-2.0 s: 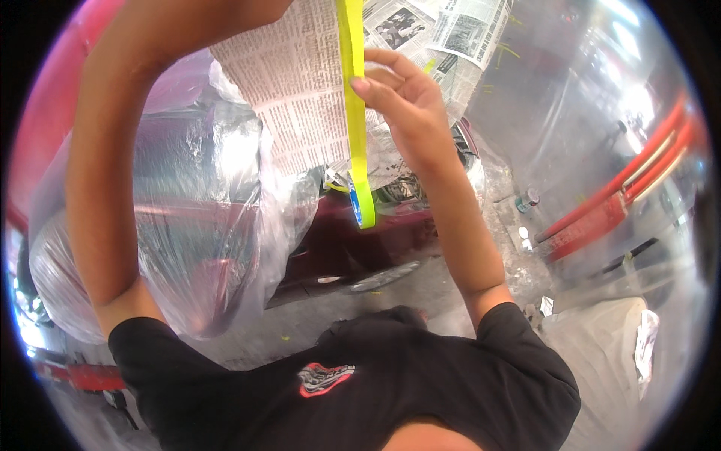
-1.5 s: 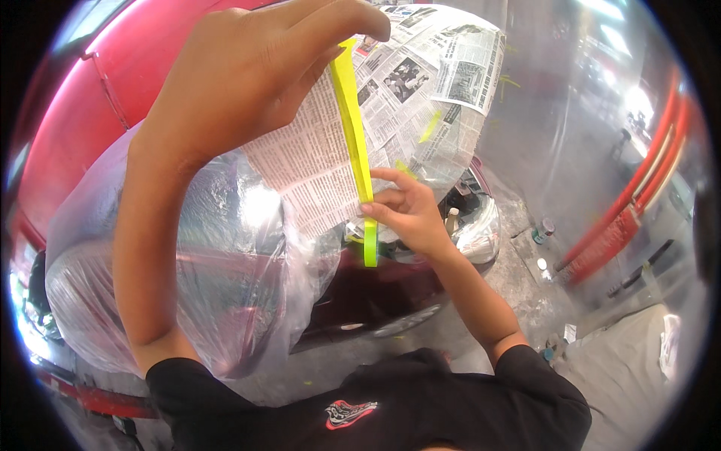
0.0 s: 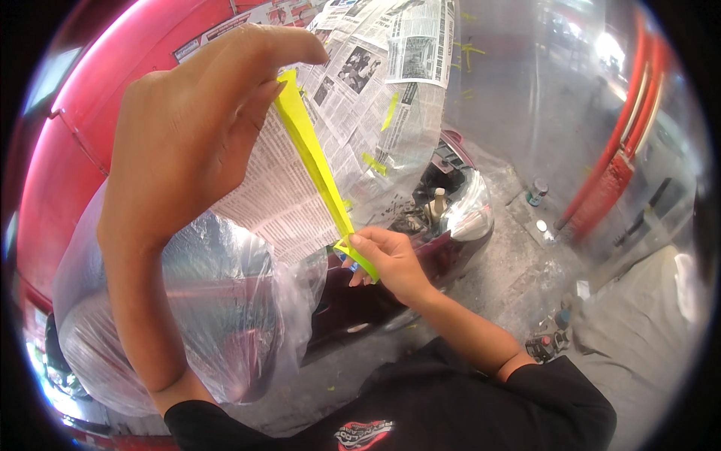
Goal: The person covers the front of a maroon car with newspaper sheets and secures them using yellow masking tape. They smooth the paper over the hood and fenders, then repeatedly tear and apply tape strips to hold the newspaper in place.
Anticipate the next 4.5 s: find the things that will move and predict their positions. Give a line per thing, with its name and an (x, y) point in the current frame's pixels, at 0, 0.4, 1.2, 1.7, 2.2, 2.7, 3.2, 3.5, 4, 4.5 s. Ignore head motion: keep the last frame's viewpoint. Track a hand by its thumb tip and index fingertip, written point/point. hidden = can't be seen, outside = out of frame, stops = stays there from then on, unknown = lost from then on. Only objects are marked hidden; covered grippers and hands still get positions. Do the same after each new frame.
torn newspaper sheet: (282, 194) (308, 214) (340, 162) (375, 205) (456, 305) (459, 367) (445, 380) (455, 361) (475, 368) (475, 371)
yellow masking tape roll: (358, 263) (367, 246) (481, 291) (530, 288) (541, 325) (523, 349) (526, 381) (516, 393) (522, 398) (523, 396)
left hand: (266, 82)/(309, 49) (274, 162)/(320, 147) (246, 91)/(246, 68) (307, 107)/(303, 66) (451, 217)/(460, 186) (480, 314)/(474, 303) (466, 351)/(470, 332) (481, 348)/(481, 337) (492, 357)/(495, 343) (494, 363)/(492, 361)
right hand: (355, 239)/(344, 244) (366, 232)/(357, 240) (479, 284)/(475, 287) (518, 301)/(520, 289) (529, 346)/(533, 337) (519, 373)/(521, 370) (514, 404)/(514, 402) (514, 410)/(515, 408) stops

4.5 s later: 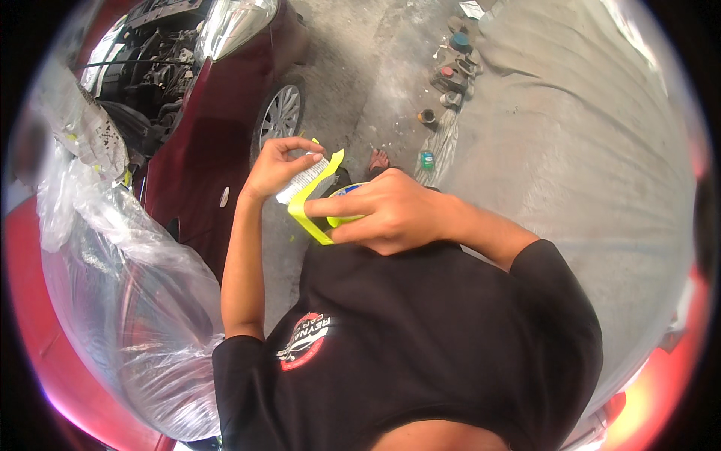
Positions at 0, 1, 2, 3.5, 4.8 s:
torn newspaper sheet: (302, 180) (286, 185) (198, 140) (144, 170) (146, 160)
yellow masking tape roll: (347, 203) (341, 209) (349, 153) (289, 151) (336, 130)
left hand: (320, 157)/(322, 152) (304, 147)/(304, 150) (155, 93)/(156, 91) (116, 102)/(111, 95) (122, 128)/(92, 65)
right hand: (355, 232)/(345, 235) (349, 239)/(342, 236) (329, 171)/(331, 98) (135, 107)/(135, 89) (157, 62)/(189, 31)

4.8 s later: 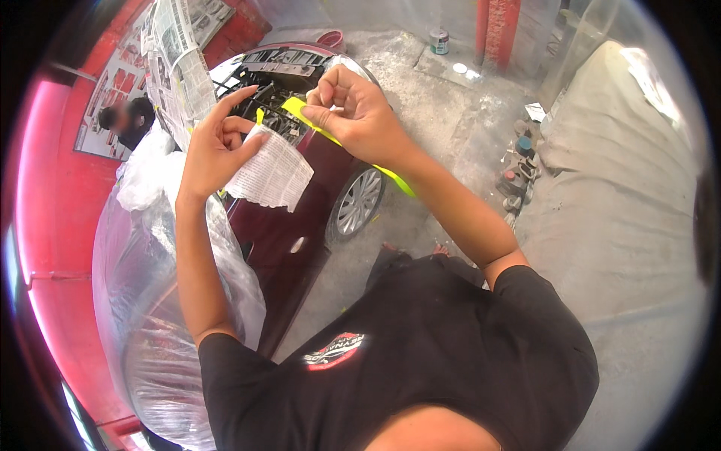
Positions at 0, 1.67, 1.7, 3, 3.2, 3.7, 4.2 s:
torn newspaper sheet: (272, 169) (292, 171) (292, 171) (274, 133) (262, 136) (238, 159) (218, 172)
yellow masking tape roll: (400, 184) (352, 175) (353, 174) (365, 161) (359, 144) (351, 182) (349, 204)
left hand: (263, 141)/(253, 89) (279, 138)/(284, 90) (279, 138)/(285, 90) (246, 89)/(261, 56) (227, 88)/(243, 51) (194, 111)/(209, 76) (178, 124)/(186, 90)
right hand: (306, 111)/(328, 101) (289, 129)/(308, 119) (289, 128)/(308, 119) (321, 115)/(328, 83) (338, 152)/(343, 125) (333, 189)/(339, 183) (341, 185)/(343, 195)

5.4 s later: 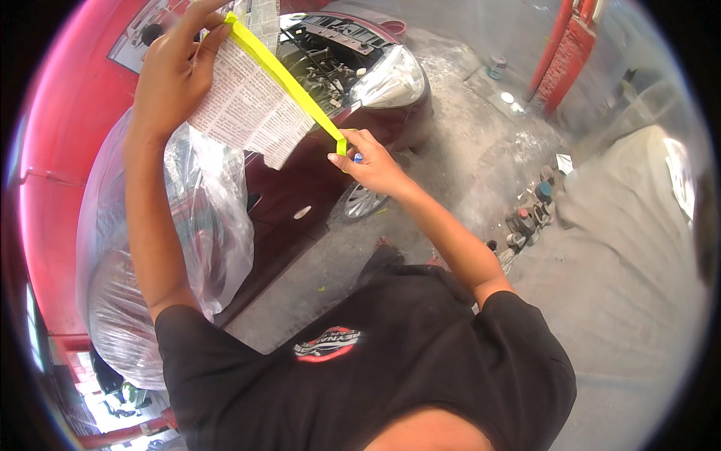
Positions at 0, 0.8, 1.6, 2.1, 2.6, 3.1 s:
torn newspaper sheet: (250, 104) (247, 102) (239, 119) (237, 113) (233, 113) (222, 126)
yellow masking tape roll: (351, 153) (352, 141) (359, 175) (354, 169) (336, 165) (320, 176)
left hand: (219, 32)/outside (200, 34)/outside (191, 44)/(202, 5) (196, 45)/(205, 6) (198, 45)/(207, 5) (182, 56)/(188, 17)
right hand: (333, 154)/(336, 134) (330, 151)/(339, 126) (318, 136)/(313, 131) (315, 134)/(308, 128) (303, 138)/(300, 135) (285, 152)/(278, 143)

